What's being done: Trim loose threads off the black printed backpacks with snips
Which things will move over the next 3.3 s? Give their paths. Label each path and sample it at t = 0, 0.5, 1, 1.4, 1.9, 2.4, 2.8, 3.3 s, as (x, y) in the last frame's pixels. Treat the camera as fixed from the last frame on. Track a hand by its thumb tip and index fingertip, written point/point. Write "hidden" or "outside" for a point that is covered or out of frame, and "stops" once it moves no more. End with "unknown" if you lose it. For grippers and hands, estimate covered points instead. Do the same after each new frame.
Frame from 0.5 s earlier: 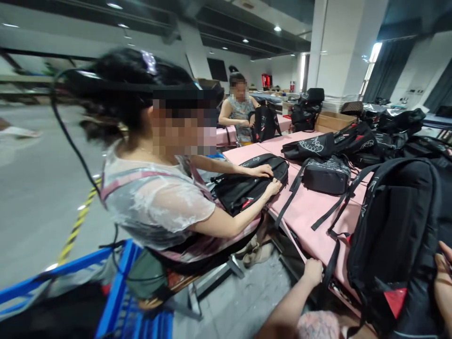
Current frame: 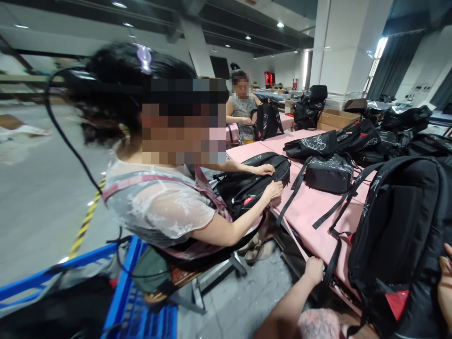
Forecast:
black printed backpack: (405, 241) (406, 242) (407, 244) (410, 244) (425, 247) (432, 249) (440, 253) (442, 254)
small black thread snips: hidden hidden hidden hidden (446, 263) outside outside outside
small white round piece: hidden hidden hidden hidden (318, 260) (408, 213) (430, 214) outside
left hand: (329, 273)/(326, 266) (327, 272)/(323, 266) (327, 271)/(324, 265) (327, 270)/(324, 265) (318, 260)/(320, 259) (408, 215)/(404, 207) (429, 217)/(430, 210) (437, 243)/outside

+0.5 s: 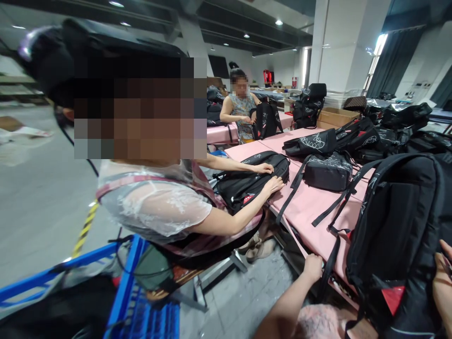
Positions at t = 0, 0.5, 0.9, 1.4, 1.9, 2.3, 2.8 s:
black printed backpack: (402, 239) (403, 240) (406, 241) (420, 243) (427, 245) (434, 249) (436, 249)
small black thread snips: hidden hidden hidden (441, 258) (447, 258) outside outside
small white round piece: hidden hidden hidden (317, 258) (404, 210) (425, 211) (449, 240)
left hand: (326, 268)/(322, 263) (326, 268)/(323, 262) (326, 267)/(323, 262) (317, 257)/(319, 256) (404, 212)/(400, 204) (424, 213)/(425, 207) (431, 239)/(447, 240)

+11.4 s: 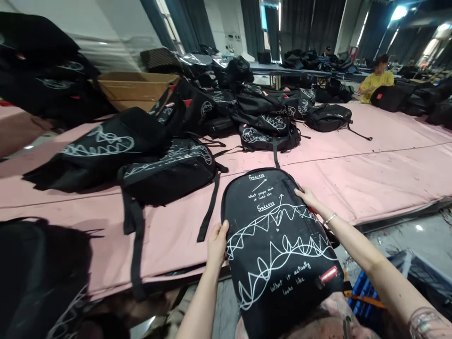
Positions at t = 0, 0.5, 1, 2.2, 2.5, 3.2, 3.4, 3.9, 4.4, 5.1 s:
black printed backpack: (279, 247) (279, 233) (280, 227) (304, 223) (310, 225) (301, 223) stops
small black thread snips: (300, 189) (337, 203) (342, 237) (360, 280) (366, 276) (356, 273) (361, 273) (348, 293) (339, 284) (356, 255)
right hand: (293, 191)/(294, 194) (333, 199)/(328, 201) (341, 237)/(337, 239) (355, 278)/(352, 274) (363, 277)/(361, 279) (353, 272)/(354, 273) (356, 271)/(355, 273) (345, 294)/(342, 283) (337, 284)/(333, 276) (356, 258)/(350, 254)

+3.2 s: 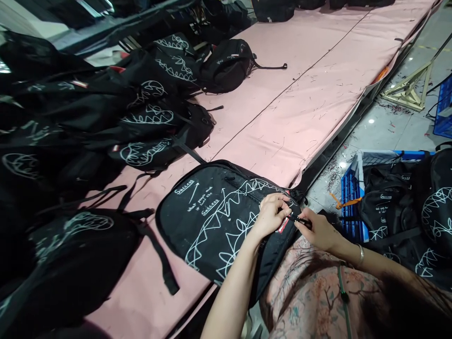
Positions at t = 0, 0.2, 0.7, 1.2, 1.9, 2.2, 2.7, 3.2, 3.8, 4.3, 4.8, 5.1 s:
black printed backpack: (225, 224) (223, 225) (223, 226) (219, 230) (223, 226) (222, 226) (221, 227) (217, 230) (218, 230) stops
small black thread snips: (302, 221) (307, 217) (304, 239) (293, 240) (297, 206) (294, 207) (291, 208) (283, 217) (286, 217) (285, 223) (297, 198) (295, 199)
left hand: (289, 210)/(289, 212) (278, 203)/(280, 207) (271, 240)/(274, 236) (269, 245)/(273, 244) (271, 262)/(274, 262) (268, 260)/(272, 261) (263, 263)/(266, 264) (263, 266)/(268, 268) (261, 268)/(266, 269) (262, 265)/(266, 267) (264, 262)/(265, 257) (263, 262)/(265, 257)
right hand: (299, 223)/(300, 223) (301, 219)/(303, 220) (301, 242)/(297, 235) (290, 243)/(287, 238) (297, 209)/(294, 208) (295, 211)/(292, 211) (292, 211)/(290, 212) (288, 217)/(284, 223) (288, 217)/(284, 219) (288, 218)/(283, 226) (297, 204)/(295, 204) (294, 206)/(292, 206)

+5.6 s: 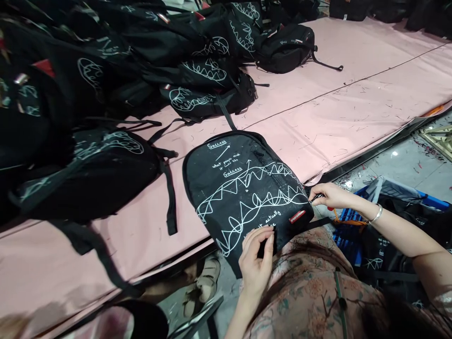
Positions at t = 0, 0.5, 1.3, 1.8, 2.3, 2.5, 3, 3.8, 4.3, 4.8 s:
black printed backpack: (246, 194) (244, 196) (244, 201) (251, 187) (264, 180) (262, 179) (258, 183) (259, 185) (258, 184) (269, 180)
small black thread snips: (316, 198) (305, 205) (313, 178) (330, 166) (271, 224) (273, 220) (244, 220) (235, 228) (238, 225) (242, 223)
left hand: (270, 240)/(273, 236) (266, 243)/(268, 239) (258, 259)/(250, 231) (256, 238)/(239, 221) (254, 258)/(259, 253) (201, 242)/(205, 234) (208, 241)/(199, 218) (214, 237)/(219, 238) (204, 243)/(204, 228) (220, 241)/(221, 237)
right hand: (313, 204)/(310, 203) (301, 210)/(299, 209) (314, 183)/(314, 190) (317, 168)/(311, 172) (269, 225)/(270, 230) (271, 226)/(271, 218) (240, 232)/(239, 219) (239, 230)/(242, 225) (242, 224)/(247, 222) (246, 224)/(247, 221)

